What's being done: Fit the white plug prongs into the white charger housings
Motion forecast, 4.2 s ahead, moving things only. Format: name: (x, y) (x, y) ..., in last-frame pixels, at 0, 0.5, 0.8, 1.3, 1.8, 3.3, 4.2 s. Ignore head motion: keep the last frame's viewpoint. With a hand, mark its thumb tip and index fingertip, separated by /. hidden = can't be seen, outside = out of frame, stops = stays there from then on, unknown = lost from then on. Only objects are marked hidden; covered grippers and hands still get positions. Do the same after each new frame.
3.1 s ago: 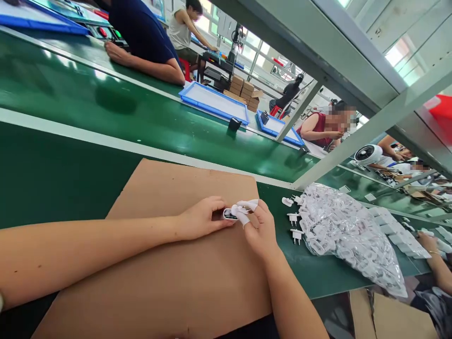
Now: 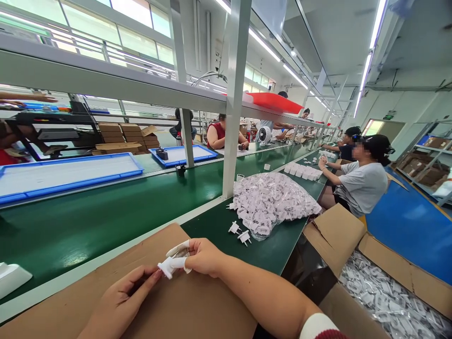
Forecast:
white charger housing: hidden hidden hidden hidden (216, 188) (216, 188) (166, 222)
white plug prong cap: (166, 269) (166, 270) (166, 270) (164, 272) (159, 273) (151, 306) (177, 251)
right hand: (163, 276)/(165, 258) (162, 275)/(166, 258) (162, 276)/(167, 259) (161, 278)/(164, 261) (160, 283)/(163, 264) (189, 279)/(176, 287) (179, 246)/(184, 238)

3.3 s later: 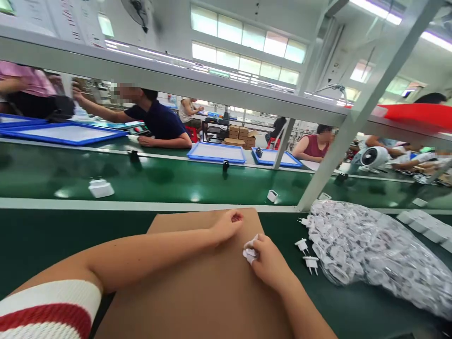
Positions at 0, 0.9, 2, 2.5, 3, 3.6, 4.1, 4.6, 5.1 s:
white charger housing: (273, 196) (258, 204) (218, 241) (216, 240) (230, 218) (212, 204) (196, 191) stops
white plug prong cap: (249, 253) (279, 230) (201, 231) (205, 233) (230, 214) (212, 199) (196, 186) stops
white charger housing: hidden hidden (272, 197) (272, 197) (272, 197) (272, 197) (256, 206) (239, 216) (227, 239)
white plug prong cap: (304, 221) (304, 221) (304, 221) (304, 221) (306, 224) (279, 229) (276, 231) (260, 241) (259, 234)
right hand: (256, 257)/(248, 255) (261, 227)/(263, 223) (244, 248)/(229, 238) (247, 251)/(236, 250) (286, 236)/(291, 224) (278, 234)/(273, 224) (274, 236)/(272, 224) (266, 245)/(260, 232) (254, 235)/(255, 228)

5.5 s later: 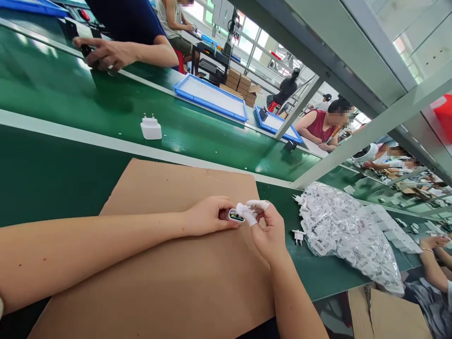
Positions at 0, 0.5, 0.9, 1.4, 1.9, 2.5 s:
white charger housing: (236, 216) (229, 215) (230, 216) (248, 219) (262, 225) (238, 215)
white plug prong cap: (242, 209) (233, 213) (235, 214) (246, 212) (252, 204) (236, 199)
left hand: (240, 226)/(232, 221) (239, 226)/(227, 222) (239, 226)/(228, 223) (242, 223)/(239, 217) (246, 212)/(247, 215) (243, 210)/(241, 207)
right hand: (247, 212)/(247, 204) (248, 218)/(238, 207) (251, 222)/(238, 214) (239, 216)/(251, 191) (239, 225)/(240, 201) (284, 224)/(283, 212)

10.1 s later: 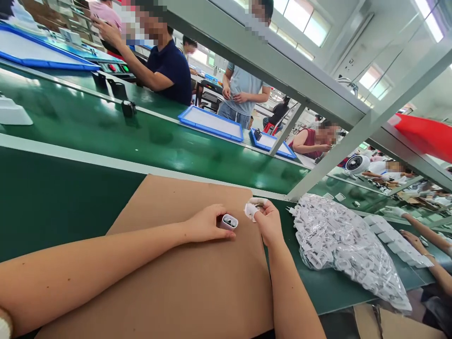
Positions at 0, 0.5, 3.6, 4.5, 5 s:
white charger housing: (229, 222) (220, 216) (193, 144) stops
white plug prong cap: (250, 211) (216, 208) (195, 135) stops
clear bag of white plug parts: (343, 242) (343, 242) (343, 247) (333, 247) (335, 248)
left hand: (236, 234)/(233, 222) (236, 228)/(225, 224) (249, 229)/(256, 224) stops
right hand: (248, 208)/(251, 199) (237, 222)/(229, 218) (313, 207)/(319, 207) (343, 213)/(336, 205) (289, 238)/(279, 229)

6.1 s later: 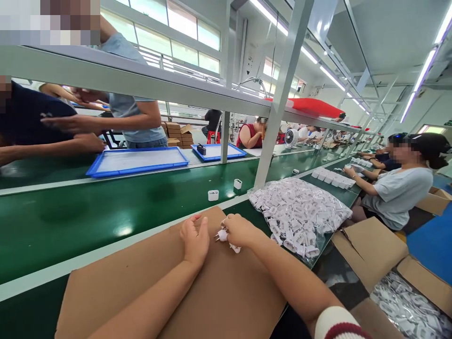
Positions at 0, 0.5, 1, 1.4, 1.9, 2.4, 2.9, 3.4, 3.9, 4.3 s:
white charger housing: (213, 195) (213, 195) (200, 198) (203, 232) (194, 259) (193, 262) (196, 259) (201, 257) (190, 193) (179, 200)
white plug prong cap: (222, 234) (217, 233) (219, 229) (224, 220) (205, 251) (203, 253) (203, 251) (204, 250) (192, 190) (178, 194)
white plug prong cap: (235, 248) (236, 246) (237, 243) (238, 241) hidden hidden hidden hidden (221, 238) (219, 239)
white charger housing: (237, 184) (237, 184) (237, 184) (237, 184) (237, 184) (237, 184) (237, 184) (237, 184) (237, 184) (123, 213)
left hand: (203, 218)/(201, 216) (198, 218)/(191, 217) (202, 203)/(195, 194) (212, 234)/(208, 230) (210, 261)/(204, 256) (209, 261)/(202, 259) (210, 260)/(202, 259) (213, 260)/(209, 249) (194, 198)/(191, 193) (164, 204)/(142, 195)
right hand: (229, 237)/(222, 231) (217, 238)/(210, 235) (215, 233)/(211, 229) (222, 220)/(221, 218) (208, 249)/(199, 249) (217, 250)/(210, 258) (218, 251)/(210, 256) (212, 251)/(203, 244) (227, 238)/(217, 237) (218, 246)/(210, 237)

